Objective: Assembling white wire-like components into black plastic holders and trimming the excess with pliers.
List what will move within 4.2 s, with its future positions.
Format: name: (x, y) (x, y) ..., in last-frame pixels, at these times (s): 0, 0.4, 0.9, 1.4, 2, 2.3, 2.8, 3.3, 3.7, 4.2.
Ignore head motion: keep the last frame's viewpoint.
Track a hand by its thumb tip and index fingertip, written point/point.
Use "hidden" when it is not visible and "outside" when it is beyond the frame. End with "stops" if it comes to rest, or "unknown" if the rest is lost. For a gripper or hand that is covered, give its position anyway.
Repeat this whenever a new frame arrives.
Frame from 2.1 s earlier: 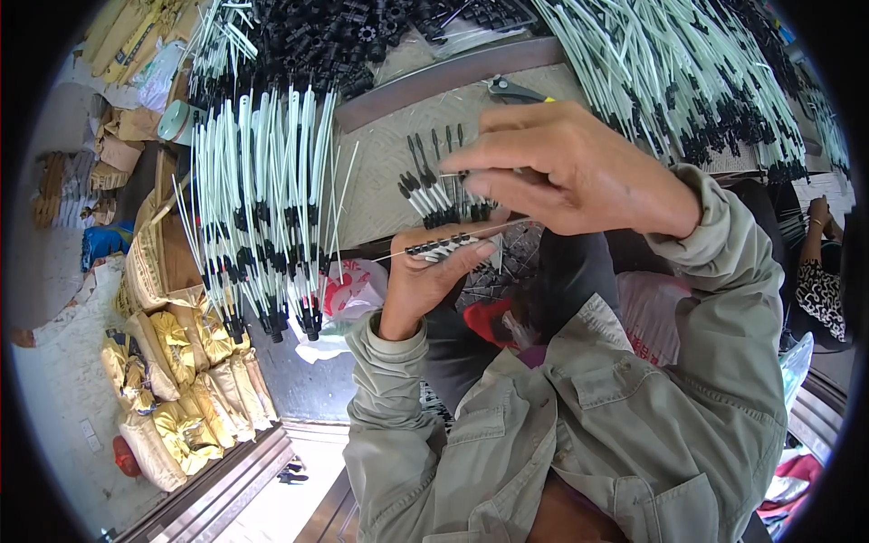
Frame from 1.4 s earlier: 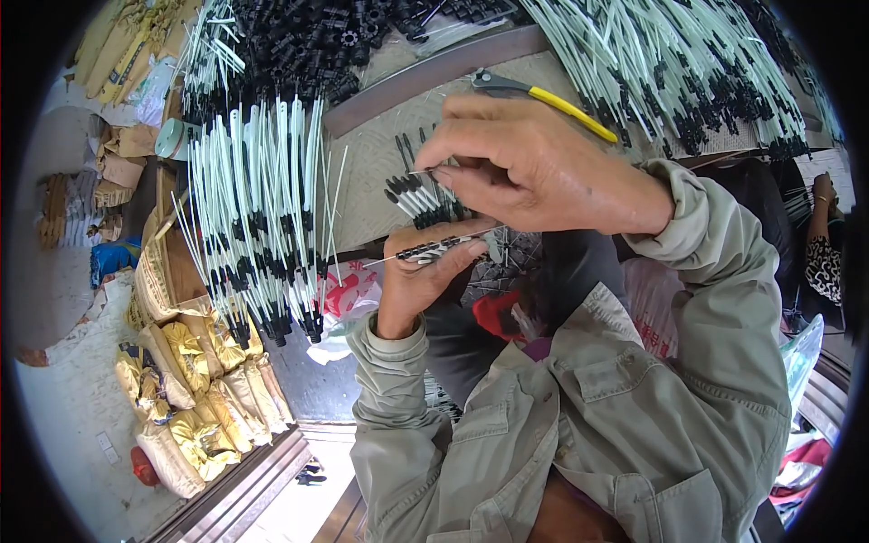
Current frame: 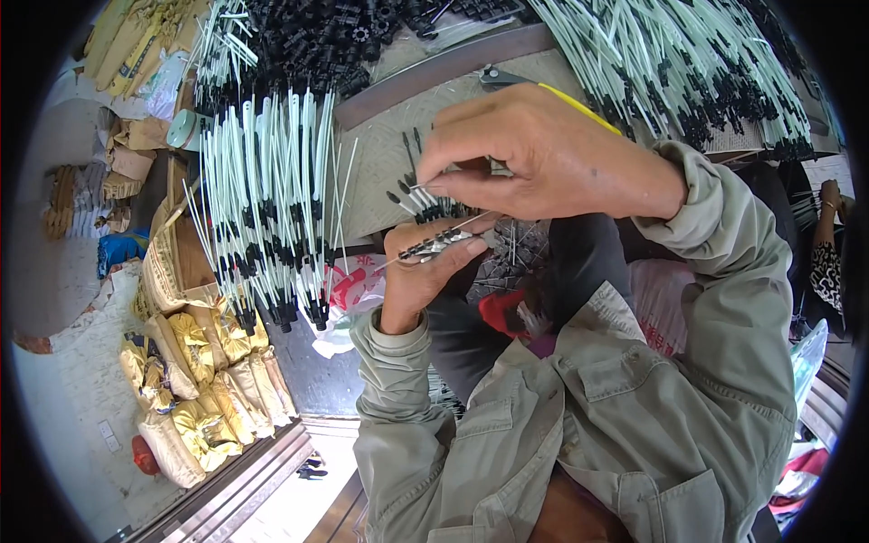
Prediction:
bundle of white ribs with black joints: (434, 221) (436, 216) (429, 217) (432, 217) (433, 220) (433, 223) (424, 227) (424, 227) (428, 230) (443, 253)
left hand: (485, 247)/(483, 219) (476, 242)/(471, 216) (470, 243)/(468, 218) (479, 243)/(477, 221) (481, 249)/(484, 227) (483, 254)/(484, 229) (463, 258)/(471, 237) (469, 260)/(471, 239) (478, 257)/(477, 234) (489, 261)/(488, 239)
right hand: (461, 182)/(462, 173) (455, 170)/(447, 161) (446, 170)/(430, 162) (445, 169)/(436, 157) (430, 182)/(418, 167) (428, 187)/(416, 174) (419, 204)/(402, 192) (419, 192)/(417, 175) (395, 196)/(400, 179) (404, 219)/(407, 205)

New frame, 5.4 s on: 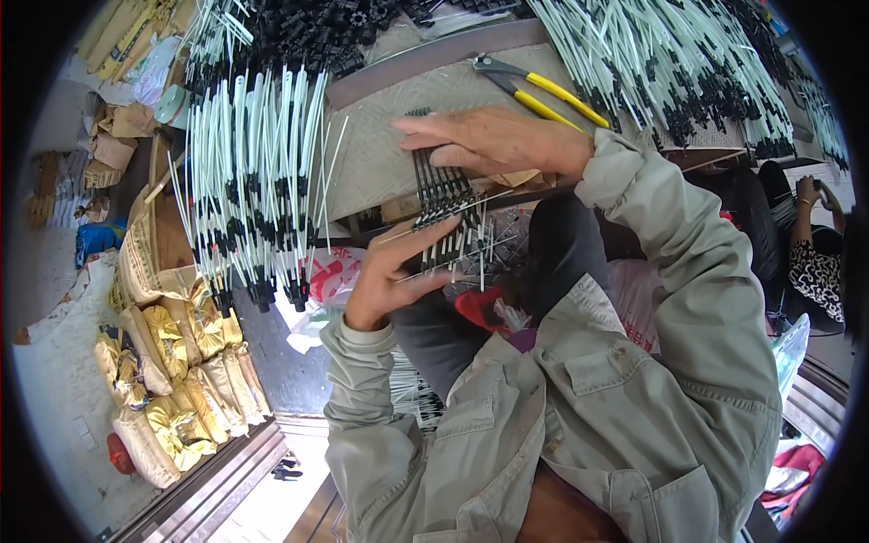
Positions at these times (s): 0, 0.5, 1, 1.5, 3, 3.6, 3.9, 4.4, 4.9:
bundle of white ribs with black joints: (443, 204) (446, 212) (450, 207) (452, 206) (453, 211) (450, 207) (456, 207) (459, 204) (453, 168)
thin metal wire: hidden hidden hidden hidden (441, 111) (438, 108) (437, 107) (416, 118) (416, 118)
left hand: (451, 280)/(445, 222) (427, 230)/(456, 158) (428, 232)/(463, 156) (427, 221)/(460, 154) (423, 220)/(462, 154) (430, 230)/(465, 155) (436, 229)/(469, 156) (435, 217)/(468, 158) (480, 222)/(460, 149)
right hand: (437, 164)/(399, 128) (413, 124)/(384, 105) (450, 3)/outside (474, 114)/(456, 107) (480, 113)/(458, 104) (467, 106)/(456, 99) (466, 105)/(446, 95) (463, 113)/(451, 97) (455, 226)/(437, 207)

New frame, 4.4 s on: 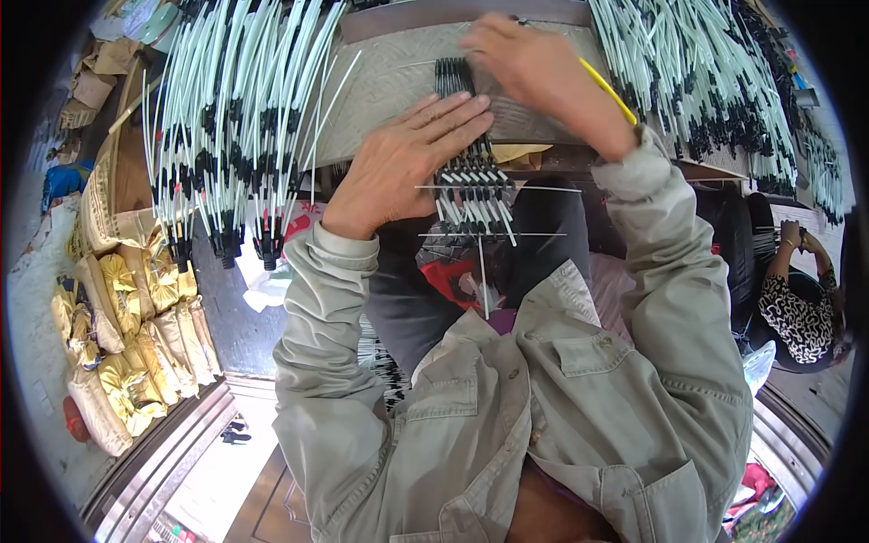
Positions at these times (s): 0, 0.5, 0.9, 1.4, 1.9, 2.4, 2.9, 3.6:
bundle of white ribs with black joints: (470, 166) (479, 123) (474, 148) (474, 129) (468, 135) (587, 232) (570, 260) (569, 261)
thin metal wire: (434, 62) (434, 62) (434, 62) (434, 62) (507, 105) (625, 211) (575, 192) (578, 213)
left hand: (438, 175)/(492, 117) (489, 189)/(483, 106) (503, 180)/(473, 97) (494, 168)/(467, 115) (463, 165)/(462, 114) (544, 263)/(546, 221) (508, 168)/(504, 153) outside
right hand: (497, 69)/(488, 50) (474, 187)/(461, 161) (520, 131)/(504, 121) (459, 220)/(513, 150) (465, 179)/(452, 96) (573, 281)/(552, 250) (560, 230)/(543, 218) (550, 255)/(537, 243)

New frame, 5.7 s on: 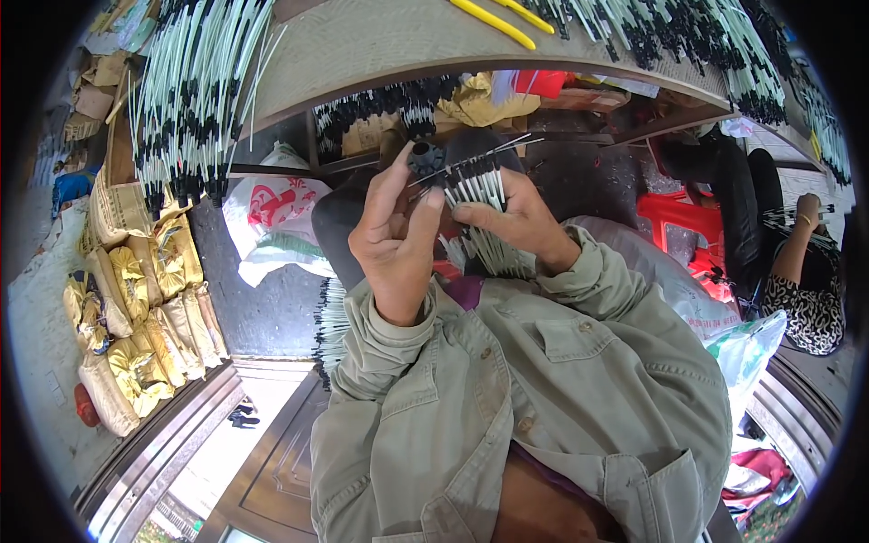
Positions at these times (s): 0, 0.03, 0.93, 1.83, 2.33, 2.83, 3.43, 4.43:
bundle of white ribs with black joints: (482, 206) (483, 206) (481, 216) (480, 219) (474, 229) (478, 227) (478, 240) (477, 210)
round black plastic holder: (425, 160) (426, 160) (416, 178) (423, 201) (415, 211) (421, 219) (439, 245) (420, 190)
thin metal wire: (468, 160) (469, 160) (469, 171) (465, 176) (450, 176) (458, 191) (467, 207) (442, 203)
left hand: (437, 199)/(410, 155) (439, 200)/(411, 155) (421, 197)/(409, 167) (415, 217)/(426, 180) (401, 228)/(411, 193) (412, 233)/(426, 200) (422, 255)/(436, 218) (430, 207)/(415, 167)
right hand: (459, 213)/(450, 193) (459, 213)/(450, 192) (455, 212)/(451, 167) (462, 223)/(448, 192) (458, 218)/(452, 207) (453, 233)/(458, 209) (467, 257)/(459, 236) (454, 222)/(471, 198)

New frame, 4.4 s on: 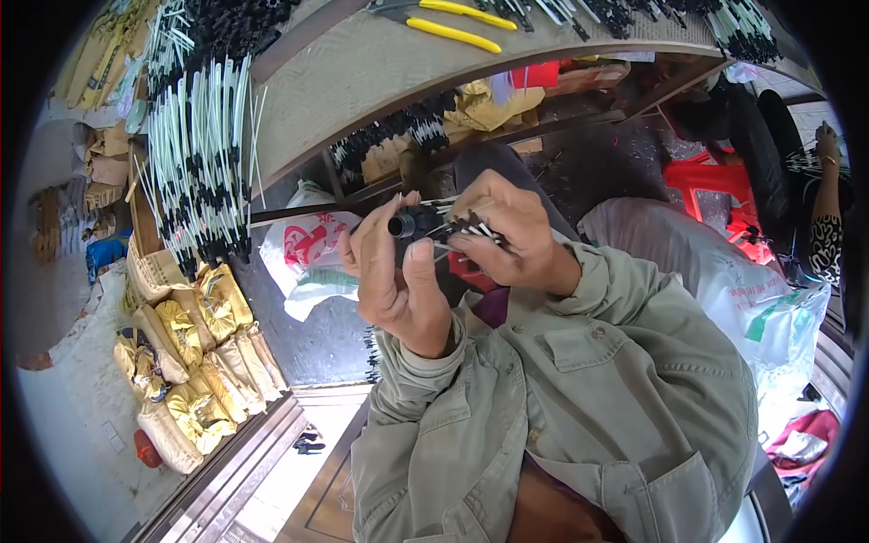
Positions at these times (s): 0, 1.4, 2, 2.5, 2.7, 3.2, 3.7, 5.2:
bundle of white ribs with black joints: (472, 231) (457, 225) (437, 234) (453, 245) (439, 247) (447, 248) (489, 239) (360, 309)
yellow-handled pliers: (428, 16) (428, 16) (428, 16) (428, 16) (428, 16) (428, 16) (428, 16) (392, 271)
round black plastic holder: (413, 224) (387, 234) (379, 234) (383, 250) (384, 252) (389, 255) (426, 265) (360, 328)
thin metal wire: (437, 231) (414, 215) (384, 208) (408, 231) (405, 237) (422, 240) (439, 244) (369, 313)
left hand: (425, 238)/(405, 203) (402, 239)/(389, 207) (383, 246)/(381, 210) (394, 254)/(387, 216) (395, 257)/(388, 217) (398, 257)/(386, 224) (460, 238)/(433, 226) (381, 303)/(343, 302)
right hand: (454, 246)/(466, 220) (456, 321)/(441, 216) (434, 222)/(413, 205) (457, 274)/(434, 239) (444, 257)/(438, 236) (445, 238)/(443, 232) (494, 258)/(487, 228) (421, 244)/(386, 227)

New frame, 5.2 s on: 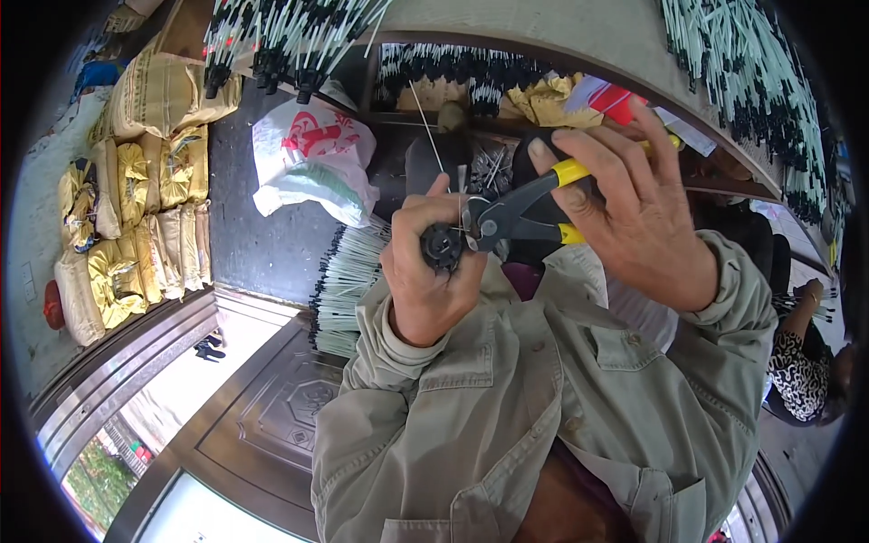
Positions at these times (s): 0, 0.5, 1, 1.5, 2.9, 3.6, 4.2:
bundle of white ribs with black joints: (455, 224) (444, 219) (435, 223) (455, 256) (448, 221) (438, 246) (430, 249)
yellow-handled pliers: (557, 204) (525, 214) (532, 182) (556, 265) (530, 204) (478, 191) (524, 194)
round black plastic holder: (443, 246) (430, 240) (425, 240) (440, 277) (435, 236) (411, 254) (399, 258)
left hand: (474, 229)/(450, 207) (466, 226)/(444, 205) (456, 227)/(432, 206) (505, 315)/(491, 237) (508, 256)/(466, 192) (470, 235)/(428, 199) (465, 239)/(436, 224)
right hand: (577, 195)/(562, 159) (528, 200)/(532, 188) (518, 156)/(533, 144) (595, 314)/(551, 256) (561, 213)/(558, 189) (484, 214)/(473, 198) (524, 150)/(513, 139)

